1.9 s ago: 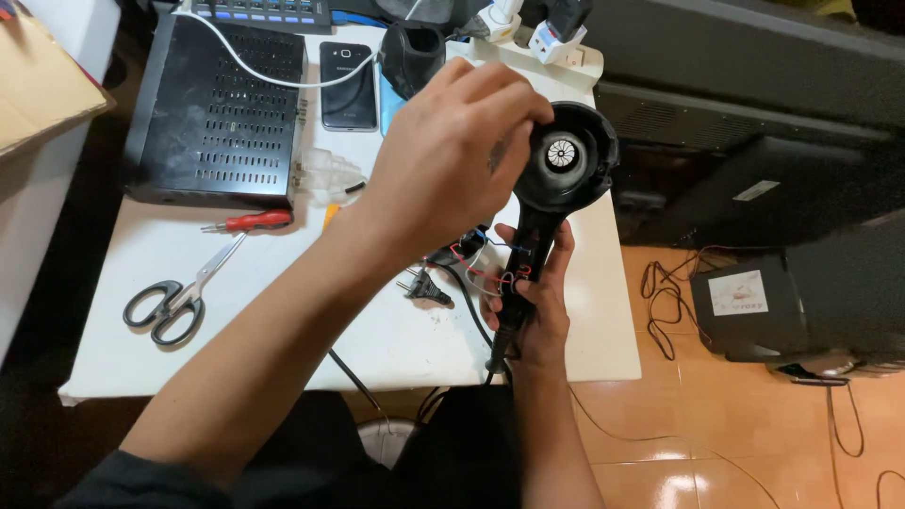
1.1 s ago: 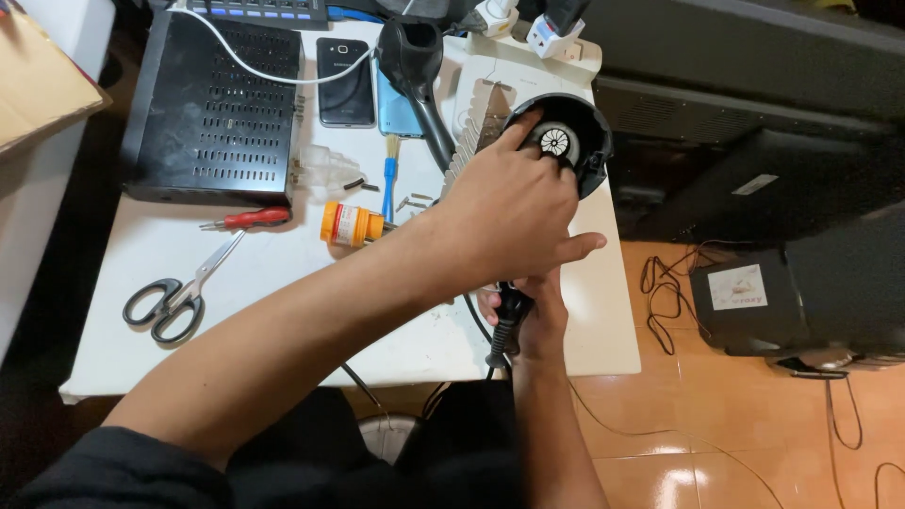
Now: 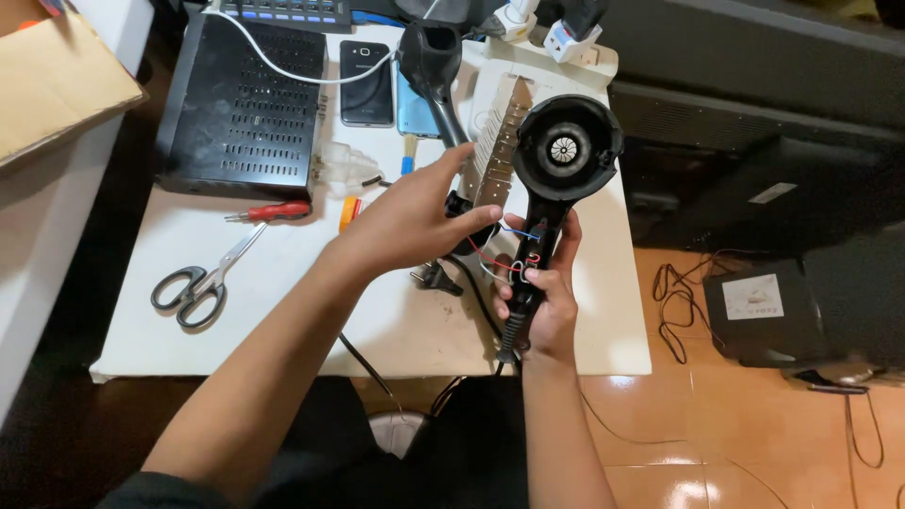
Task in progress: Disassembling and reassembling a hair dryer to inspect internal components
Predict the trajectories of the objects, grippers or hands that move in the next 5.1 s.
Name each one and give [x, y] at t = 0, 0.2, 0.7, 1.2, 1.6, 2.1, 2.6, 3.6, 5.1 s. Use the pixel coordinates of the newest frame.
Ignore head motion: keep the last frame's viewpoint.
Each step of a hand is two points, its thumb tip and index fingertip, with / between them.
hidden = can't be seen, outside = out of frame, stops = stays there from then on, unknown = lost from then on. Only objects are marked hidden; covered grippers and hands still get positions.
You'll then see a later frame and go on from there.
heating element and fan assembly: [488, 163] [492, 161] [464, 145] [492, 184] [509, 175] [531, 191] [531, 164] [554, 147] [572, 154]
left hand: [502, 210]/[471, 145] [492, 208]/[474, 152] [461, 167]/[443, 111] [496, 234]/[495, 160] [532, 202]/[496, 186] [606, 148]/[552, 83] [535, 208]/[500, 123] [493, 195]/[578, 141] [499, 179]/[585, 125]

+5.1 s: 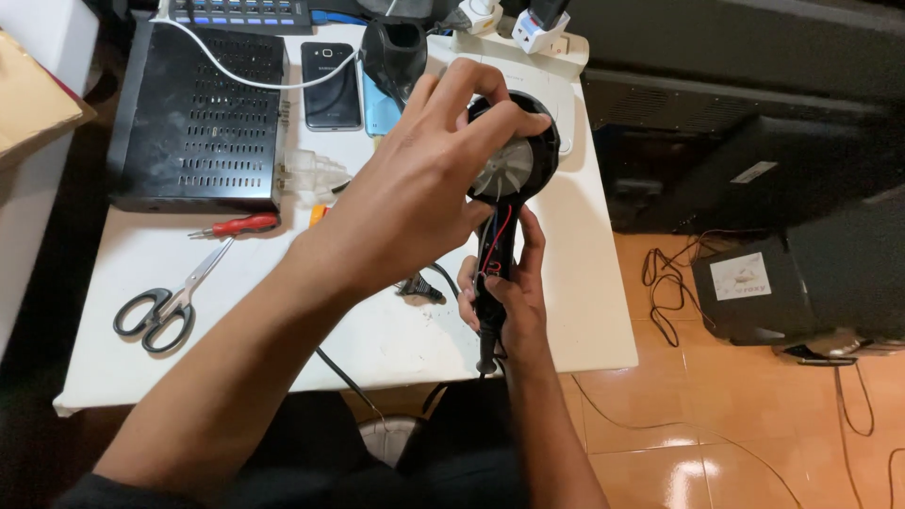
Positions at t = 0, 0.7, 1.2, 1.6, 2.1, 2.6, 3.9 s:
black hair dryer housing: [505, 205] [507, 205] [519, 203] [493, 209] [478, 225] [469, 230] [478, 249]
heating element and fan assembly: [503, 164] [511, 152] [541, 154] [508, 165] [496, 182] [493, 189] [505, 212]
left hand: [456, 185]/[538, 125] [501, 217]/[535, 100] [502, 178]/[489, 94] [485, 206]/[471, 79] [478, 216]/[464, 101] [460, 209]/[458, 118] [471, 225]/[477, 139]
right hand: [487, 276]/[521, 206] [494, 277]/[526, 203] [509, 280]/[538, 207] [491, 288]/[513, 209] [523, 210]/[548, 150] [517, 212]/[542, 161] [534, 240]/[544, 240]

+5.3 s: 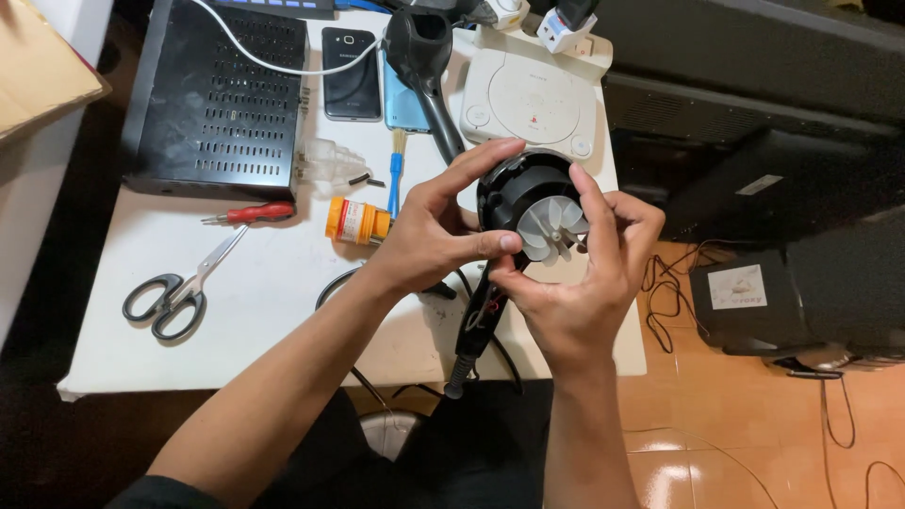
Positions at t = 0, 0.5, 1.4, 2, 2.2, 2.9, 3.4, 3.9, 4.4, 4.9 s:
black hair dryer housing: [503, 260] [503, 259] [504, 256] [507, 260] [505, 258] [508, 254] [504, 256] [505, 254] [510, 255] [516, 237]
heating element and fan assembly: [547, 223] [541, 226] [525, 220] [532, 224] [531, 222] [532, 216] [521, 211] [520, 212] [538, 215] [544, 190]
left hand: [520, 243]/[521, 152] [501, 208]/[524, 159] [480, 195]/[511, 151] [493, 209]/[515, 151] [500, 209]/[519, 156] [498, 206]/[516, 143] [490, 200]/[517, 148] [485, 197]/[514, 147] [504, 220]/[519, 148] [505, 201]/[508, 150]
right hand: [503, 255]/[580, 176] [500, 246]/[583, 178] [567, 244]/[584, 254] [564, 241]/[575, 171] [564, 241]/[570, 175] [565, 237]/[578, 172] [555, 239]/[581, 179] [547, 242]/[579, 176] [563, 241]/[587, 177] [568, 219]/[592, 166]

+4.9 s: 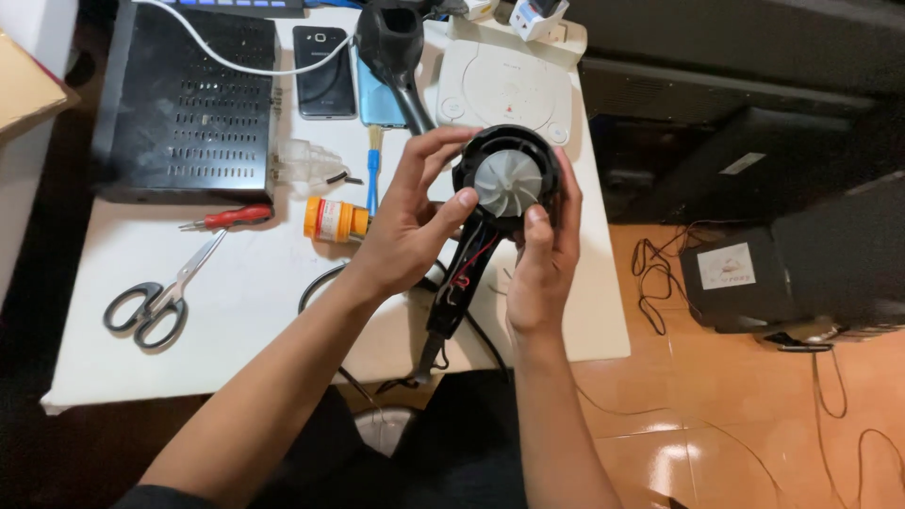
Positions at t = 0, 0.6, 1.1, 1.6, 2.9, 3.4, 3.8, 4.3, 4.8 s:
black hair dryer housing: [484, 229] [486, 220] [466, 215] [460, 201] [456, 185] [451, 230] [451, 230] [450, 233] [455, 222]
heating element and fan assembly: [508, 181] [503, 175] [474, 169] [436, 156] hidden hidden hidden hidden hidden
left hand: [469, 194]/[469, 143] [497, 265]/[464, 159] [475, 243]/[430, 168] [448, 236]/[407, 186] [420, 240]/[412, 190] [423, 257]/[430, 206] [423, 260]/[431, 208] [421, 259]/[429, 210] [425, 258]/[422, 208]
right hand: [533, 209]/[556, 156] [529, 203]/[564, 152] [500, 198]/[541, 145] [456, 189]/[501, 137] [449, 219]/[560, 156] [428, 227]/[518, 163] [424, 232]/[517, 165] [430, 230]/[518, 166] [428, 239]/[530, 165]

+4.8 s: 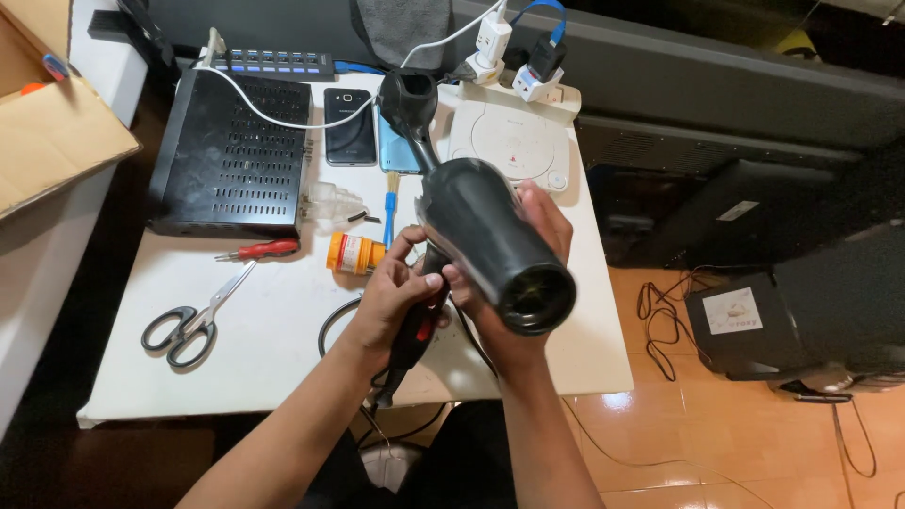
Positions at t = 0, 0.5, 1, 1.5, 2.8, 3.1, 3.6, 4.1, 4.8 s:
black hair dryer housing: [470, 247] [465, 207] [501, 257] [489, 260] [486, 241] [480, 243] [486, 253] [488, 246] [501, 234]
heating element and fan assembly: hidden [430, 186] [517, 217] [496, 223] [513, 200] [511, 201] [518, 215] [517, 205] [531, 189]
left hand: [442, 280]/[439, 238] [464, 251]/[433, 224] [470, 270]/[459, 231] [452, 214]/[459, 179] [462, 307]/[457, 270] [454, 311]/[450, 270] [454, 317]/[454, 277] [453, 314]/[460, 275] [459, 319]/[474, 263]
right hand: [447, 260]/[534, 198] [512, 237]/[516, 203] [549, 244]/[560, 211] [524, 245]/[549, 196] [471, 282]/[528, 210] [459, 286]/[496, 244] [459, 292]/[469, 268] [464, 287]/[469, 261] [470, 297]/[483, 247]

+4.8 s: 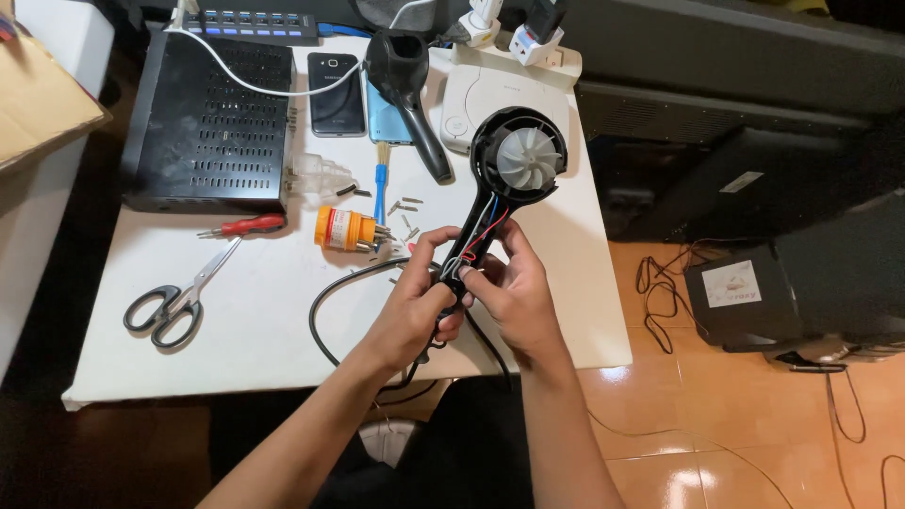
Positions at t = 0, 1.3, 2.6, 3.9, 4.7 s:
heating element and fan assembly: [525, 157] [527, 162] [542, 149] [536, 166] [522, 162]
left hand: [449, 296]/[465, 237] [439, 282]/[463, 240] [451, 306]/[458, 239] [456, 280]/[461, 244] [440, 273]/[456, 248]
right hand: [461, 273]/[475, 221] [473, 255]/[475, 222] stops

